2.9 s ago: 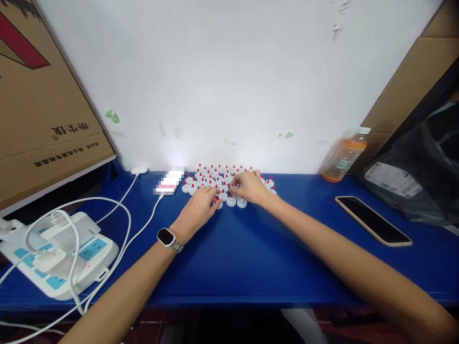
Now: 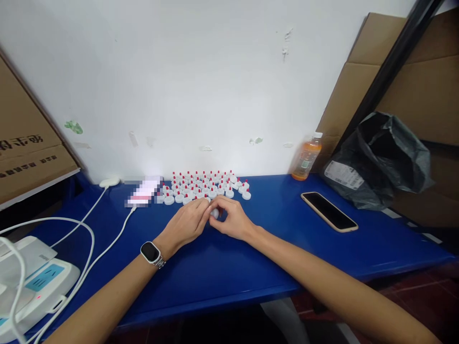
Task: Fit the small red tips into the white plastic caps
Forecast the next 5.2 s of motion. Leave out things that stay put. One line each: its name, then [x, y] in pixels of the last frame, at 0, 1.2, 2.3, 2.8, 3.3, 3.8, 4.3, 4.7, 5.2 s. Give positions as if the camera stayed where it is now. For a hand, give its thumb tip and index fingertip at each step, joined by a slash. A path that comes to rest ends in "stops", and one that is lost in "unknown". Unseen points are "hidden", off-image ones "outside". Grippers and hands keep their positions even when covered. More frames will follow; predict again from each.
white plastic nozzle cap: [215, 213] [216, 204] [216, 207] [216, 208] hidden hidden hidden hidden hidden
white plastic nozzle cap: hidden hidden hidden [194, 206] [201, 201] [209, 208] [220, 208] stops
left hand: [211, 210]/[208, 217] [208, 194]/[205, 197] [202, 212]/[202, 214] [193, 197]/[195, 194] [203, 196]/[202, 200] [205, 200]/[201, 211] [204, 206]/[203, 209] [207, 223]/[205, 208] [205, 214]/[203, 209]
right hand: [211, 217]/[210, 215] [221, 201]/[217, 199] [216, 212]/[214, 205] [215, 212]/[216, 208] [210, 206]/[210, 194] [204, 215]/[203, 206] [216, 209]/[216, 208] [219, 208]/[217, 204] [217, 200]/[218, 196]

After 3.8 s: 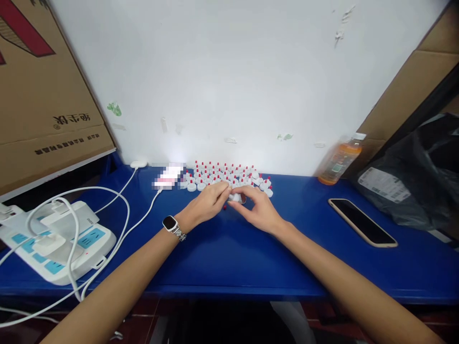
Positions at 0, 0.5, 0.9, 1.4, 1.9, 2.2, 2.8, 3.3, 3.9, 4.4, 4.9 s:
white plastic nozzle cap: [235, 198] [244, 199] [241, 200] [241, 198] [242, 198] [242, 198] hidden hidden hidden hidden hidden
white plastic nozzle cap: hidden hidden hidden hidden hidden [236, 177] [244, 203] [239, 198] [238, 198] [234, 206] [236, 199]
left hand: [232, 189]/[226, 200] [229, 195]/[227, 199] [230, 212]/[227, 198] [226, 204]/[225, 199] [223, 201]/[225, 204] [225, 192]/[223, 193] [239, 200]/[237, 205] [235, 199]/[230, 205] [222, 198]/[224, 200] [220, 214]/[219, 201] [221, 205]/[220, 196]
right hand: [230, 203]/[229, 194] [240, 200]/[240, 199] [241, 200]/[239, 196] [240, 191]/[242, 187] [233, 179]/[232, 182] [238, 170]/[236, 172] [236, 182]/[237, 191] [235, 187]/[235, 200] [235, 196]/[234, 195] [236, 204]/[231, 203] [238, 194]/[238, 188]

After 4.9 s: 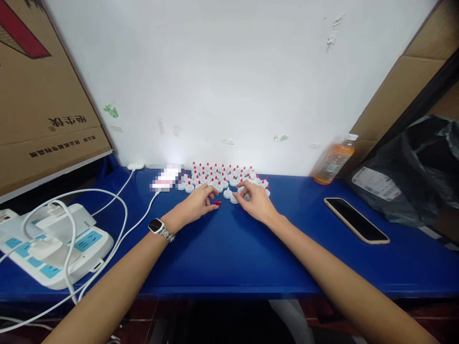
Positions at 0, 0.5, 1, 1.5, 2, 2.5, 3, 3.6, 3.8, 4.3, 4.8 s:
white plastic nozzle cap: hidden [218, 187] [234, 198] [229, 194] [235, 198] [229, 209] [226, 210] [232, 202] [232, 202] [232, 202] hidden
white plastic nozzle cap: hidden hidden hidden hidden [207, 191] hidden hidden [206, 192] [205, 191] [205, 193] [229, 192]
left hand: [219, 206]/[218, 197] [212, 194]/[212, 193] [223, 194]/[220, 203] [223, 191]/[218, 200] [210, 177]/[208, 189] [215, 200]/[219, 200] [217, 198]/[219, 199] [207, 190]/[208, 191] [205, 191]/[205, 193] [206, 187]/[206, 189] [223, 190]/[220, 200]
right hand: [236, 195]/[236, 189] [219, 184]/[220, 184] [224, 199]/[224, 196] [227, 194]/[226, 191] [239, 187]/[235, 182] [230, 208]/[229, 208] [229, 208]/[229, 210] [232, 196]/[233, 194] [220, 180]/[223, 182] [219, 176]/[219, 176] [226, 194]/[224, 192]

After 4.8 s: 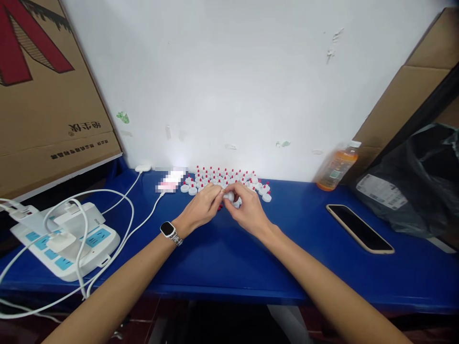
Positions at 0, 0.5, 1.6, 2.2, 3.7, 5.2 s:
white plastic nozzle cap: [229, 196] [227, 195] [233, 205] [229, 213] [232, 207] [232, 207]
left hand: [224, 193]/[220, 203] [225, 184]/[220, 200] [218, 190]/[215, 196] [214, 192]/[218, 197] [217, 214]/[209, 212] [214, 205]/[217, 200]
right hand: [227, 198]/[224, 196] [230, 192]/[226, 194] [237, 196]/[238, 195] [231, 211]/[228, 212] [227, 180]/[228, 183] [223, 188]/[222, 189]

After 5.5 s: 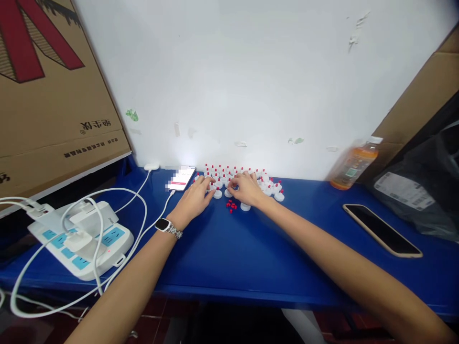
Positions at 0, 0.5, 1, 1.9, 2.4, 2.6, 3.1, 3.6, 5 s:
white plastic nozzle cap: [218, 194] [230, 189] [245, 197] hidden hidden hidden hidden hidden hidden
white plastic nozzle cap: hidden hidden hidden hidden hidden [228, 182] [246, 194] [250, 194] [254, 210]
left hand: [215, 189]/[217, 183] [227, 187]/[227, 189] [225, 184]/[223, 196] [227, 199]/[229, 202] [225, 198]/[227, 202] [225, 197]/[226, 202] [236, 194]/[232, 199] [236, 189]/[235, 200] [242, 196]/[239, 199]
right hand: [229, 188]/[230, 191] [227, 193]/[227, 187] [240, 197]/[238, 197] [241, 178]/[239, 178] [231, 180]/[232, 179] [230, 177]/[231, 180] [237, 197]/[232, 182] [240, 193]/[234, 189] [252, 190]/[252, 189]

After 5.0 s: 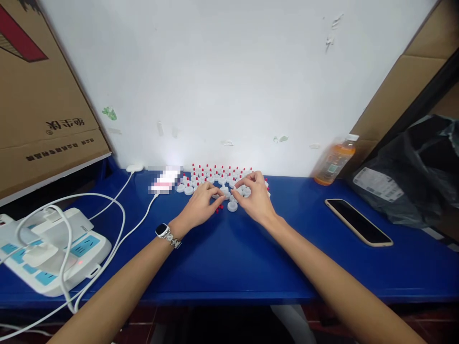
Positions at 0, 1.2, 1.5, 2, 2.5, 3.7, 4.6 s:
white plastic nozzle cap: hidden hidden hidden [226, 182] [228, 190] [224, 208] [226, 212]
left hand: [226, 197]/[223, 199] [215, 208]/[209, 207] [217, 206]/[213, 208] [220, 192]/[216, 196] [223, 189]/[222, 197] [203, 188]/[206, 196] [218, 187]/[214, 193]
right hand: [236, 189]/[236, 188] [232, 202]/[230, 202] [236, 183]/[236, 180] [230, 180]/[225, 177] [225, 193]/[218, 188] [216, 209]/[216, 207] [219, 191]/[217, 188]

